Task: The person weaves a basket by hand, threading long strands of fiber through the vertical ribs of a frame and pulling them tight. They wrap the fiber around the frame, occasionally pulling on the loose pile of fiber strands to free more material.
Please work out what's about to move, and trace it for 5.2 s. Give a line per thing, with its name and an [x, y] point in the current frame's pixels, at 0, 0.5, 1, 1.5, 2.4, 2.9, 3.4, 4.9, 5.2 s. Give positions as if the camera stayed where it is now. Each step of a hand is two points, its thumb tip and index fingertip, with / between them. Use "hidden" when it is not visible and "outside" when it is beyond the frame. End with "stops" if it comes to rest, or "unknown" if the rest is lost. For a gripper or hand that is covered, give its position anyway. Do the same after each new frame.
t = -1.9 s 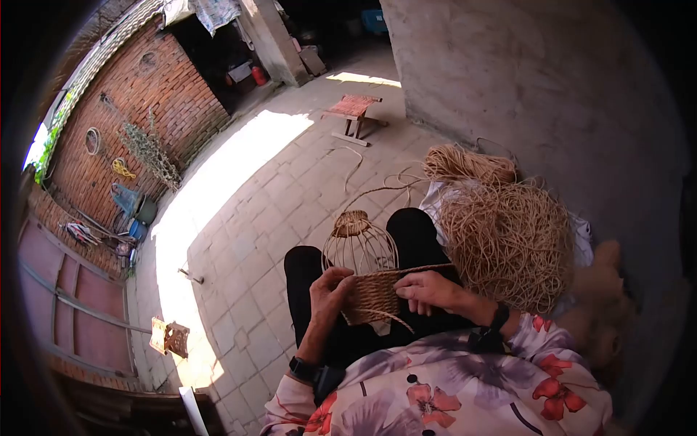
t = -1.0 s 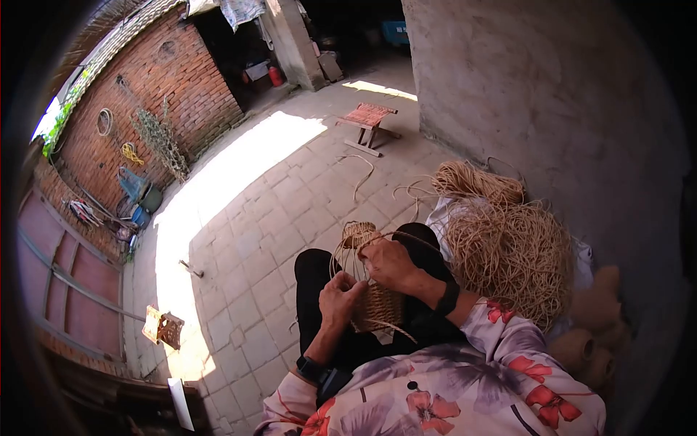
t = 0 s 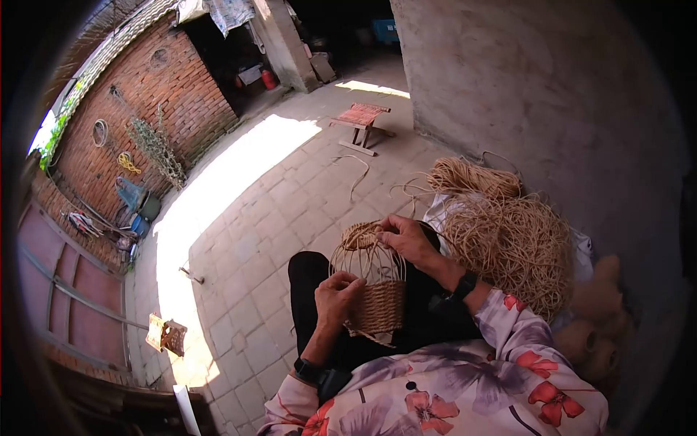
long tan fiber strand: [379, 230] [377, 224] [431, 254] [443, 248] [430, 260] [422, 244] [415, 240] [400, 231] [391, 215]
left hand: [360, 282]/[358, 281] [354, 284]/[350, 285] [350, 283]/[352, 286] [343, 266]/[344, 264] [377, 278]/[371, 278] [380, 276]/[369, 278] [361, 255]/[351, 238] [359, 252]/[343, 221] [363, 251]/[355, 219]
right hand: [378, 235]/[380, 235] [369, 260]/[367, 247] [451, 248]/[450, 241] [474, 241]/[477, 237] [422, 261]/[413, 269] [385, 259]/[383, 254] [382, 260]/[380, 253] [377, 255]/[377, 243] [383, 247]/[381, 221]

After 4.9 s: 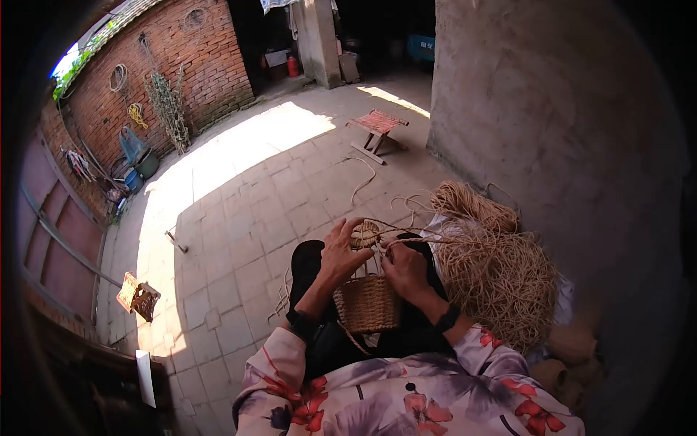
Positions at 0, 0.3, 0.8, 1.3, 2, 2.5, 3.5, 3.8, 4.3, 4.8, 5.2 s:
partly woven basket on ribbed frame: [366, 277] [368, 276] [368, 270] [369, 275] [382, 275] [379, 275] [369, 275] stops
long tan fiber strand: [412, 239] [404, 222] [392, 225] [416, 262] [437, 261] [437, 264] [385, 218] [435, 275] [410, 262] [432, 283] [404, 278]
left hand: [369, 251]/[358, 218] [372, 252]/[369, 219] [363, 252]/[363, 219] [354, 239]/[345, 220] [394, 273]/[399, 263] [384, 278]/[388, 271] [369, 276]/[362, 279] stops
right hand: [385, 258]/[387, 246] [390, 251]/[394, 226] [387, 252]/[385, 229] [419, 252]/[415, 259] [427, 267]/[426, 275] [431, 265]/[426, 273] [380, 261]/[381, 249] [476, 269]/[469, 260] [397, 274]/[406, 264] [470, 276]/[469, 276] [422, 279]/[428, 286]

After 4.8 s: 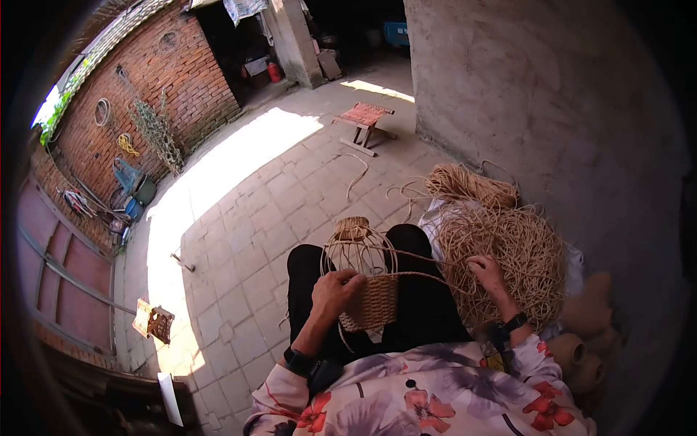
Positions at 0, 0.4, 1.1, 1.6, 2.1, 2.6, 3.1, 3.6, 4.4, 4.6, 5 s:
long tan fiber strand: [430, 271] [398, 271] [379, 271] [417, 278] [431, 268] [402, 275] [423, 274] [428, 255] [399, 265] [407, 259] [391, 259]
left hand: [362, 277]/[358, 279] [361, 278]/[358, 279] [362, 277]/[357, 278] [362, 278]/[358, 277] [362, 279]/[357, 280] [358, 279]/[355, 278] [344, 283]/[349, 291] [337, 275]/[346, 279] [338, 288]/[344, 284] [348, 290]/[349, 283] [347, 278]/[349, 277]
right hand: [468, 261]/[468, 260] [416, 270]/[423, 276] [389, 270]/[400, 271] [436, 263]/[440, 263] [489, 268]/[493, 268] [419, 268]/[421, 266] [426, 294]/[423, 298] [417, 256]/[403, 265] [415, 253]/[403, 261] [414, 250]/[402, 258] [384, 270]/[375, 279]

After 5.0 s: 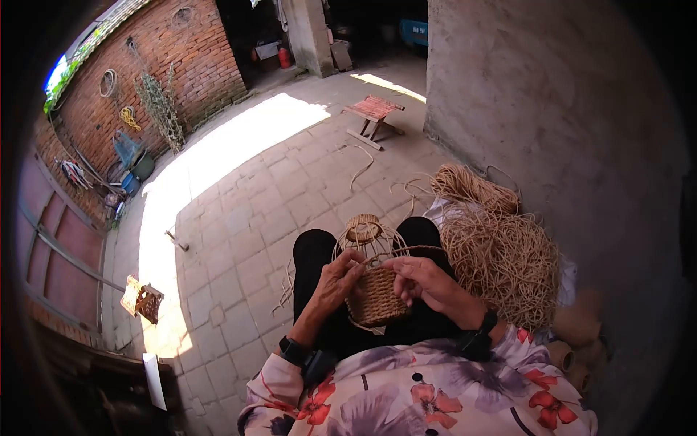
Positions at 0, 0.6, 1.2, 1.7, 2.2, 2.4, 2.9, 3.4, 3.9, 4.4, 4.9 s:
partly woven basket on ribbed frame: [371, 270] [371, 270] [379, 268] [380, 267] [377, 268] [378, 269] [380, 269] [388, 267] [391, 261] [379, 263] [387, 261]
long tan fiber strand: [408, 249] [374, 223] [393, 242] [400, 238] [252, 253] [242, 306] [315, 300] [387, 260] [365, 268] [313, 268] [390, 261]
left hand: [362, 265]/[363, 264] [369, 261]/[366, 261] [378, 266]/[377, 264] [380, 235]/[379, 229] [172, 256]/[166, 250] [137, 330]/[132, 324] [209, 329]/[207, 328] [380, 264]/[387, 252] [373, 264]/[369, 251] [290, 280]/[289, 265] [382, 275]/[387, 269]
right hand: [402, 258]/[391, 268] [380, 222]/[373, 223] [410, 251]/[414, 247] [415, 259]/[419, 256] [411, 264]/[415, 262] [411, 265]/[415, 264] [428, 243]/[429, 244] [436, 252]/[434, 249] [399, 229]/[401, 228] [388, 244]/[391, 234] [429, 257]/[431, 255]

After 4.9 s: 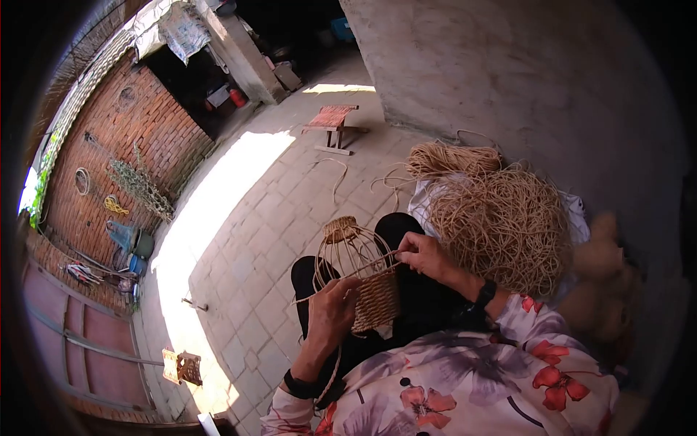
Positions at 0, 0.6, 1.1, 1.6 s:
long tan fiber strand: [359, 274] [330, 278] [313, 297] [323, 287]
left hand: [352, 292]/[355, 284] [355, 300]/[350, 275] [236, 339]/[233, 332] [337, 300]/[337, 291]
right hand: [401, 255]/[403, 252] [375, 249]/[376, 241] [397, 258]/[394, 250] [393, 254]/[393, 250]

